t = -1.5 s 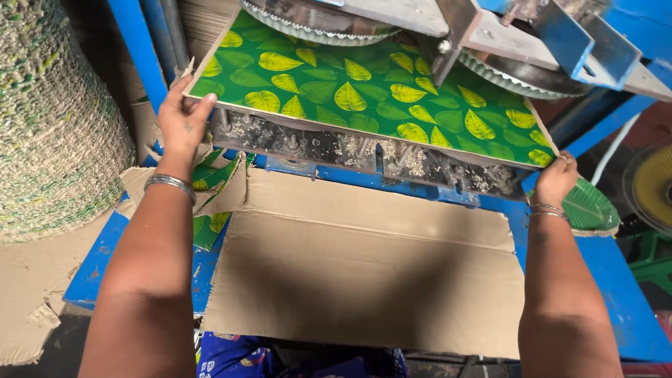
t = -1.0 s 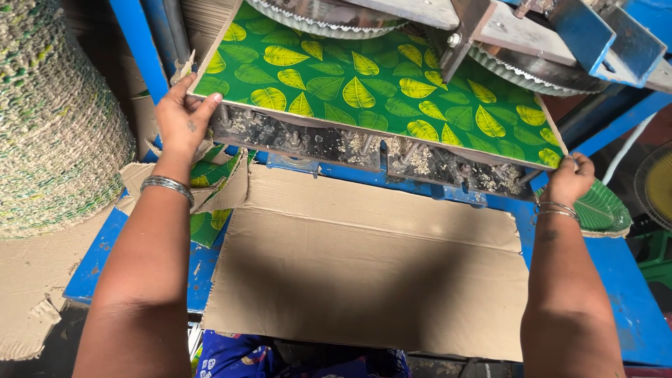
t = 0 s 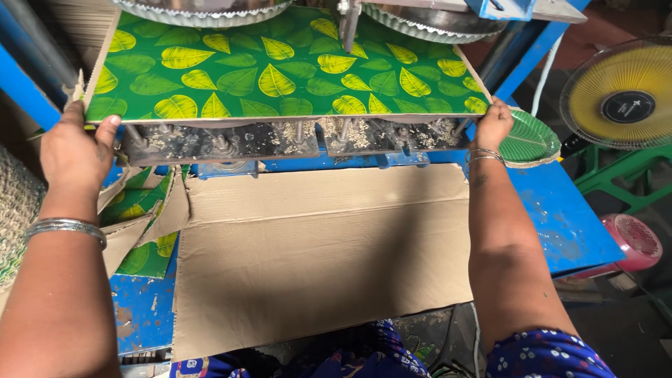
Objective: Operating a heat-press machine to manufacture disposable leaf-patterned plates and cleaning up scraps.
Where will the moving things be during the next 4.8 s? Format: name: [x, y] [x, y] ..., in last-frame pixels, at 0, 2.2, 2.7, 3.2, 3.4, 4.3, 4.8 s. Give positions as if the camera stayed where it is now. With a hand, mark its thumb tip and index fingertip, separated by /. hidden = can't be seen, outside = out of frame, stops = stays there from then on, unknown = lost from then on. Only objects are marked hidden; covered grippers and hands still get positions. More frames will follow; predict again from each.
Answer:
green leaf-patterned cardboard sheet: [289, 71] [279, 59] [284, 59] [282, 27] [282, 27] hidden hidden
bunch of green and brown cardboard scraps: [142, 215] [142, 215] [142, 215] [142, 215] [120, 222] hidden hidden
right hand: [498, 101]/[491, 94] [502, 94]/[498, 91] [515, 78]/[508, 81] [430, 168]/[450, 148] [323, 224]/[324, 194] [206, 143]/[199, 128] [273, 280]/[263, 236]

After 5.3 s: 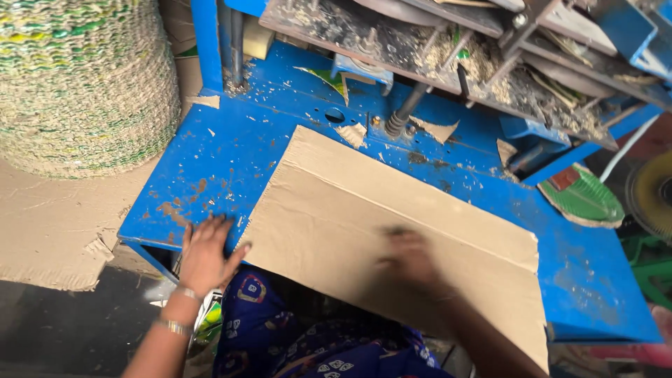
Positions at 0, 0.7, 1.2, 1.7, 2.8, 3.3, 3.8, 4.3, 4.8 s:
green leaf-patterned sheet with brown back: [399, 242] [366, 218] [231, 252] [234, 186] [254, 222] [375, 196] [388, 199] [370, 202] [370, 202]
left hand: [249, 244]/[230, 215] [214, 223]/[194, 213] [74, 337]/[81, 304] [104, 343]/[93, 328] unknown
right hand: [384, 264]/[391, 232] [517, 295]/[517, 293] [437, 232]/[436, 224] [413, 153]/[415, 144] [438, 213]/[422, 200] [444, 256]/[436, 242] [559, 377]/[559, 290] outside outside

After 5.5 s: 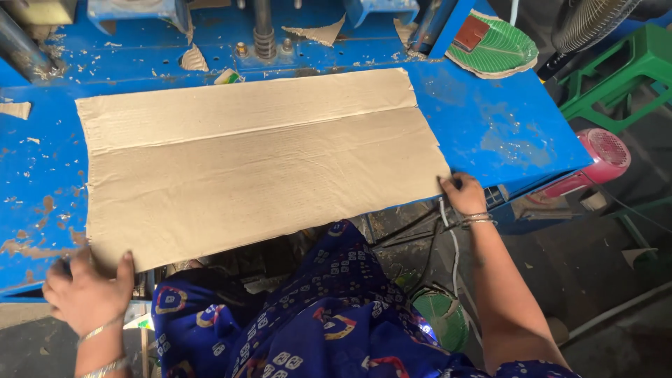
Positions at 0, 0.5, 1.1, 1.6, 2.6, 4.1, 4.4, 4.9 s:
green cardboard offcut frame: hidden outside outside [19, 158] outside outside stops
green cardboard offcut strip: hidden outside outside outside [42, 92] [30, 96] stops
green leaf-patterned plate: hidden hidden outside outside outside [195, 38] [228, 162] [194, 209]
green leaf-patterned plate: hidden hidden outside outside outside [351, 139] [308, 195] [223, 268]
pointed green and brown cardboard scrap: hidden hidden hidden hidden hidden outside [352, 102] [278, 156]
left hand: [130, 256]/[90, 254] [178, 205]/[149, 185] outside [3, 223]/[12, 227] [74, 126]/[42, 99] [222, 151]/[208, 131] [244, 241]/[232, 223] [220, 278]/[171, 249]
right hand: [441, 180]/[455, 177] [477, 169]/[485, 172] [342, 22]/outside [286, 80]/[271, 75] outside [435, 181]/[421, 162] [356, 189]/[349, 188] [287, 184]/[262, 173]

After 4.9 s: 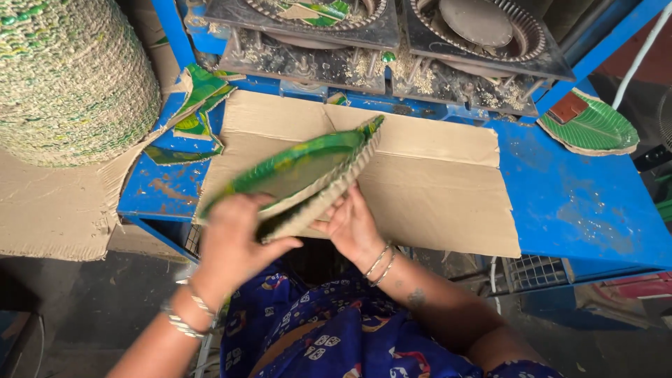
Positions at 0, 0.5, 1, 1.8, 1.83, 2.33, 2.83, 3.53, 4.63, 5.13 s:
green leaf-patterned sheet with brown back: [362, 176] [362, 176] [362, 176] [364, 182] [352, 174] [369, 169] [383, 175] [332, 42] outside [344, 1]
green leaf-patterned plate: [284, 178] [154, 126] hidden hidden hidden hidden hidden hidden hidden hidden
green leaf-patterned plate: [310, 202] [162, 130] hidden hidden hidden hidden hidden hidden hidden hidden
pointed green and brown cardboard scrap: [370, 128] [299, 184] [242, 136] [172, 95] stops
left hand: [288, 234]/[264, 199] [110, 219]/[48, 194] outside [193, 182]/[156, 160] [204, 202]/[170, 179] [178, 187]/[175, 181] [157, 52]/[136, 32] [163, 48]/[149, 47] [177, 25]/[177, 12] [192, 39]/[180, 10]
right hand: [352, 181]/[334, 171] [308, 183]/[320, 131] [237, 127]/[237, 128] [505, 228]/[523, 221] [511, 233]/[533, 228] unknown

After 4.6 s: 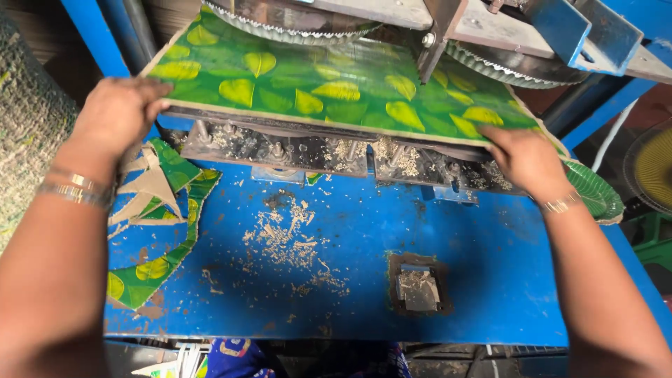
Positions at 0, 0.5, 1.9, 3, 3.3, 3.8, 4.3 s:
green leaf-patterned sheet with brown back: [341, 89] [347, 86] [347, 88] [360, 83] [359, 76] [403, 52] hidden
left hand: [168, 103]/[168, 90] [182, 114]/[172, 86] [186, 100]/[165, 84] [183, 70]/[159, 57] [164, 68]/[144, 47] [169, 183]/[152, 158] [115, 312]/[100, 297]
right hand: [490, 148]/[483, 130] [547, 135]/[553, 138] [542, 133]/[539, 132] [572, 126]/[564, 125] [583, 116]/[574, 113] [494, 238]/[501, 236] [395, 282]/[407, 267]

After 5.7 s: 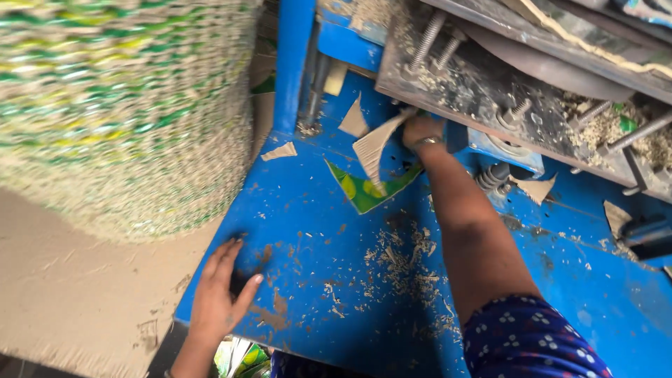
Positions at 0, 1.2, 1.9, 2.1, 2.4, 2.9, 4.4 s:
tall stack of pressed plates: [121, 116] [121, 116] [196, 121] [193, 117] [191, 118] [189, 130] [479, 268]
small green triangular scrap: [365, 191] [309, 156] [341, 173] [341, 173] [341, 173] [341, 173] hidden
left hand: [259, 274]/[237, 240] [262, 265]/[248, 240] [54, 176]/[75, 164] [60, 188]/[69, 161] [64, 209]/[68, 168] [42, 236]/[47, 185] [361, 318]/[356, 283]
right hand: [400, 134]/[401, 124] [319, 214]/[310, 188] [294, 127]/[274, 126] [303, 127]/[278, 122] [310, 131]/[283, 125] [311, 135]/[280, 129] [577, 319]/[522, 289]

